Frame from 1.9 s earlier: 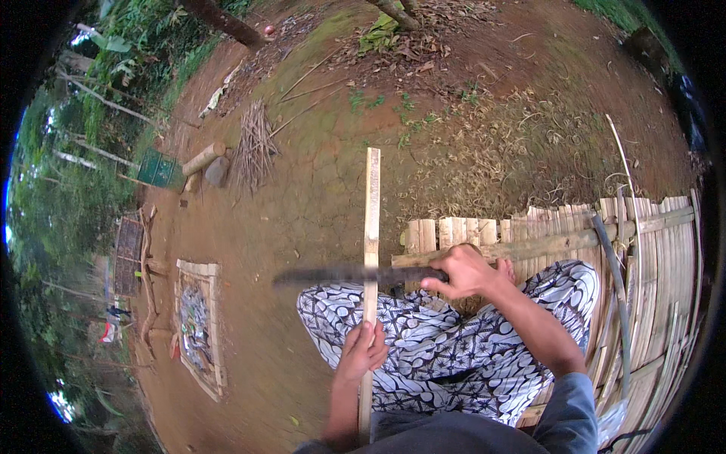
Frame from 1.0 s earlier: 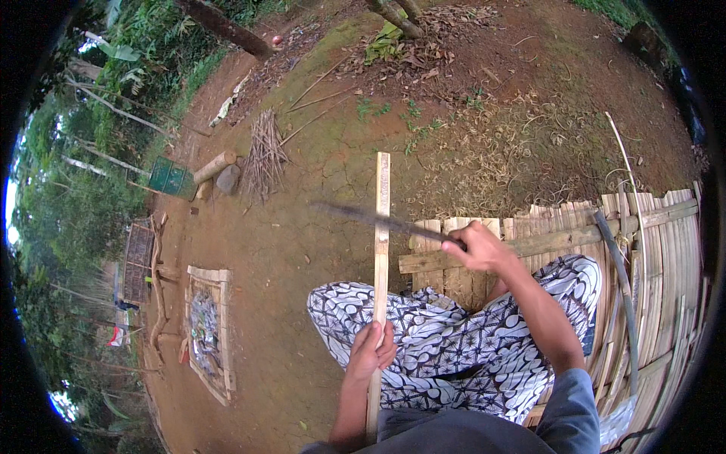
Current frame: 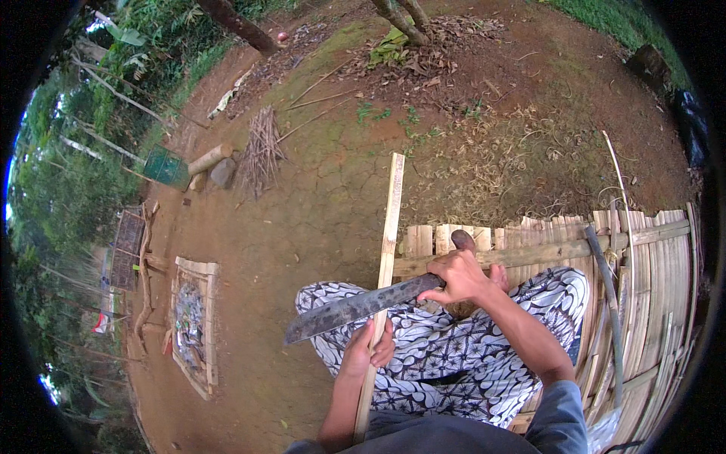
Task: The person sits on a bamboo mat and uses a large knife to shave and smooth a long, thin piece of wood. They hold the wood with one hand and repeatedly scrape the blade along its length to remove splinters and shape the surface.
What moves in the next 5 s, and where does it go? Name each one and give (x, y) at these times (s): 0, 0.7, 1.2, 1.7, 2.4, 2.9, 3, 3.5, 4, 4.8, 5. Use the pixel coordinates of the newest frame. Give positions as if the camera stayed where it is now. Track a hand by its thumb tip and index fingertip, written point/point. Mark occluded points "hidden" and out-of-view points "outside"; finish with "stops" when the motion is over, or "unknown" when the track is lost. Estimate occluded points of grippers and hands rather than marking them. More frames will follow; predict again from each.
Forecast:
large dark machete: (371, 302) (376, 285) (371, 309) (375, 314) (386, 228) (380, 237) (366, 282) (362, 306) (360, 316) (380, 241) (374, 283)
long thin bamboo strip: (383, 287) (387, 300) (390, 289) (396, 293) (377, 300) (373, 302) (379, 302) (382, 316) (393, 291) (385, 297) (386, 299)
left hand: (367, 318)/(390, 330) (371, 324)/(393, 337) (373, 323)/(396, 337) (379, 325)/(399, 340) (369, 328)/(385, 343) (366, 327)/(382, 342) (369, 327)/(385, 343) (374, 332)/(386, 348) (383, 331)/(394, 346) (380, 326)/(390, 341) (381, 326)/(392, 341)
right hand: (421, 300)/(432, 272) (426, 281)/(444, 267) (423, 298)/(437, 276) (428, 297)/(440, 277) (435, 254)/(447, 255) (431, 260)/(442, 257) (420, 287)/(434, 274) (420, 293)/(434, 277) (416, 295)/(432, 275) (431, 258)/(449, 252) (424, 286)/(443, 270)

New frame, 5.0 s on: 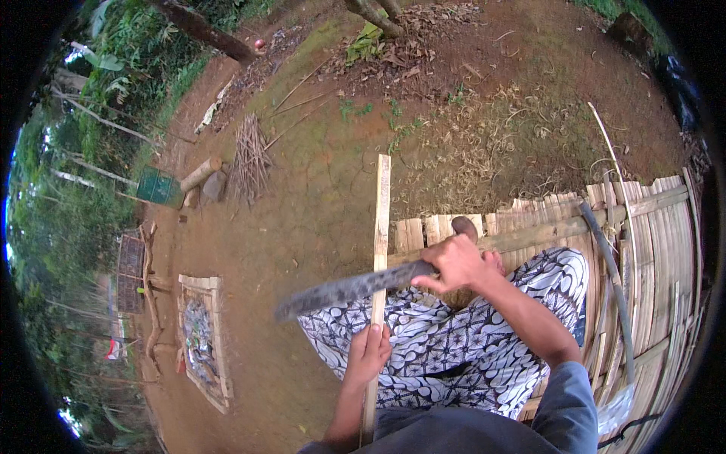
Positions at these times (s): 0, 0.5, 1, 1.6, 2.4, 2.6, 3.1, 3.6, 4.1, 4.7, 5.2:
large dark machete: (365, 285) (370, 267) (366, 245) (398, 190) (413, 163) (409, 162) (406, 168) (360, 266) (356, 301) (359, 248) (354, 243)
long thin bamboo strip: (379, 300) (384, 296) (391, 294) (388, 285) (401, 295) (416, 296) (418, 297) (386, 302) (385, 310) (381, 302) (380, 303)
left hand: (376, 328)/(389, 341) (380, 330)/(392, 343) (386, 335)/(398, 347) (381, 335)/(396, 347) (394, 330)/(405, 339) (410, 332)/(418, 339) (404, 292)/(425, 306) (375, 312)/(394, 329) stops
right hand: (415, 283)/(434, 264) (419, 273)/(442, 260) (421, 255)/(442, 242) (436, 215)/(451, 223) (435, 222)/(449, 231) (427, 231)/(441, 234) (422, 241)/(438, 248) (418, 265)/(437, 255) (412, 284)/(429, 266) (415, 263)/(437, 250) (412, 260)/(434, 252)

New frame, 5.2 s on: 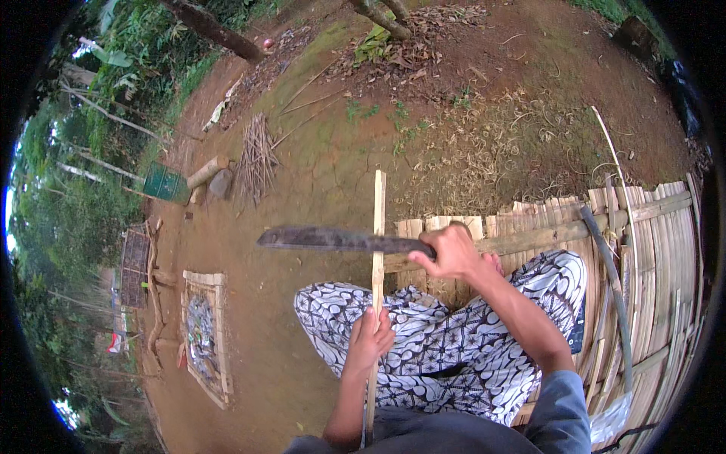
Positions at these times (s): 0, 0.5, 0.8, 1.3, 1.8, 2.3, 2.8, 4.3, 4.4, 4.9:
large dark machete: (354, 241) (359, 232) (363, 266) (367, 232) (363, 301) (395, 172) (363, 273) (348, 270) (346, 292) (355, 299)
long thin bamboo strip: (378, 300) (390, 300) (387, 307) (383, 313) (376, 314) (370, 309) (377, 310) (379, 295) (385, 304) (383, 307)
left hand: (371, 305)/(388, 320) (384, 308)/(400, 322) (380, 313)/(395, 327) (378, 315)/(393, 330) (368, 317)/(384, 331) (359, 315)/(381, 329) (366, 318)/(388, 332) (368, 302)/(391, 317) (374, 303)/(396, 318) (375, 313)/(393, 329)
right hand: (410, 258)/(433, 251) (415, 254)/(434, 244) (416, 262)/(436, 250) (421, 249)/(441, 238) (413, 280)/(432, 263) (440, 225)/(448, 236) (411, 277)/(432, 260) (414, 278)/(431, 270) (408, 289)/(427, 274) (412, 279)/(429, 259)

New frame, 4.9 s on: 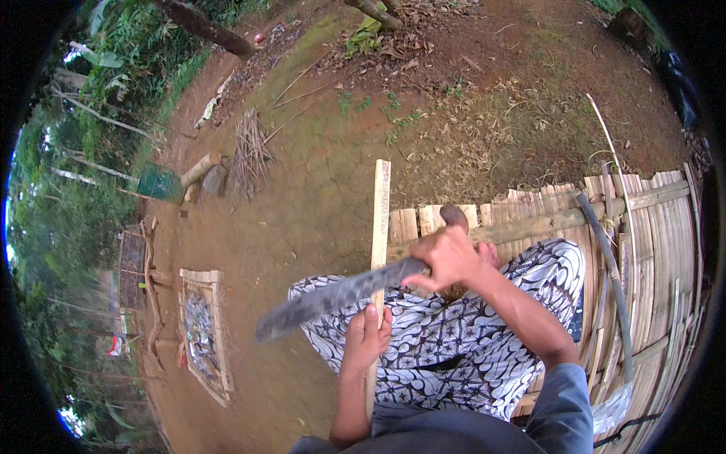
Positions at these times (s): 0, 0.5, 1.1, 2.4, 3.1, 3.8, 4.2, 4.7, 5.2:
large dark machete: (348, 291) (359, 210) (344, 263) (364, 204) (368, 274) (379, 252) (391, 202) (377, 253) (375, 257)
long thin bamboo strip: (377, 299) (369, 279) (367, 288) (361, 301) (404, 290) (387, 283) (360, 293) (354, 291) (360, 287)
left hand: (369, 304)/(388, 321) (360, 299)/(382, 316) (359, 294)/(378, 312) (359, 311)/(376, 329) (399, 302)/(407, 316) (383, 295)/(394, 309) (358, 301)/(373, 317) (350, 297)/(368, 312) (357, 294)/(374, 308)
right hand: (406, 268)/(423, 248) (417, 229)/(435, 233) (406, 269)/(424, 257) (413, 237)/(431, 235) (415, 281)/(435, 265) (417, 263)/(437, 257) (425, 227)/(443, 232) (416, 261)/(436, 252) (413, 266)/(432, 256)

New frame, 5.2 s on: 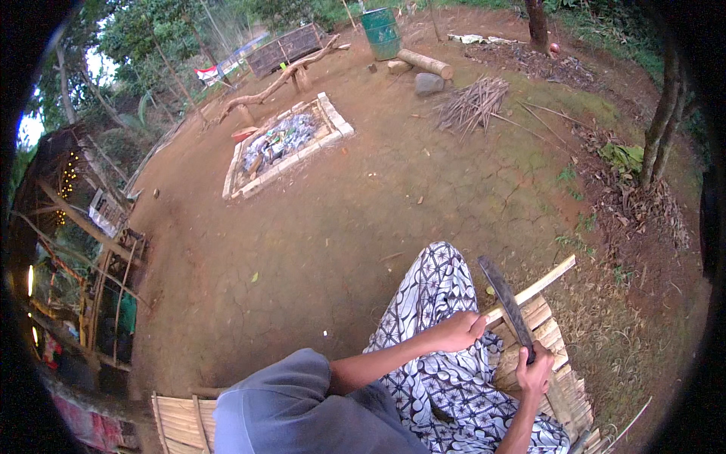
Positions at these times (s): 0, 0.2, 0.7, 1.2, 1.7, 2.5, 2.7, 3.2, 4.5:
large dark machete: (512, 309) (508, 311) (490, 320) (490, 321) (506, 315) (490, 309) (472, 309) (482, 302) (467, 318)
long thin bamboo strip: (492, 317) (496, 325) (511, 330) (511, 330) (499, 333) (488, 321) (481, 329) (489, 329) (489, 321)
left hand: (488, 318)/(476, 336) (492, 328)/(479, 344) (491, 341)/(485, 346) (490, 341)/(484, 347) (494, 337)/(482, 348) (485, 319)/(469, 339) (483, 329)/(472, 342) (488, 328)/(474, 344) (476, 333)/(465, 349)
right hand: (522, 347)/(531, 355) (518, 349)/(527, 356) (509, 351)/(523, 359) (510, 352)/(524, 358) (519, 349)/(529, 357) (507, 351)/(518, 352) (495, 355)/(508, 352) (501, 351)/(514, 349) (498, 352)/(514, 349)

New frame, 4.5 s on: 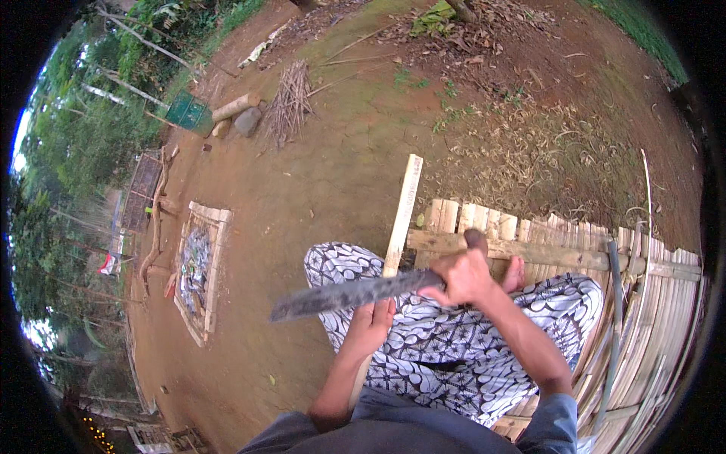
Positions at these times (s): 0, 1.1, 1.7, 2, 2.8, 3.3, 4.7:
large dark machete: (366, 291) (414, 188) (406, 206) (379, 284) (394, 216) (389, 256) (374, 276)
long thin bamboo strip: (387, 276) (376, 283) (388, 281) (389, 298) (383, 285) (389, 287) (398, 292)
left hand: (384, 295)/(392, 313) (381, 306)/(384, 320) (391, 301)/(391, 314) (395, 304)/(396, 312) (387, 301)/(390, 318) (391, 301)/(392, 321) (402, 300)/(404, 315)
right hand: (421, 290)/(441, 269) (449, 236)/(462, 238) (445, 243)/(462, 242) (432, 285)/(447, 258) (446, 251)/(463, 247) (440, 269)/(462, 255) (427, 285)/(445, 266)

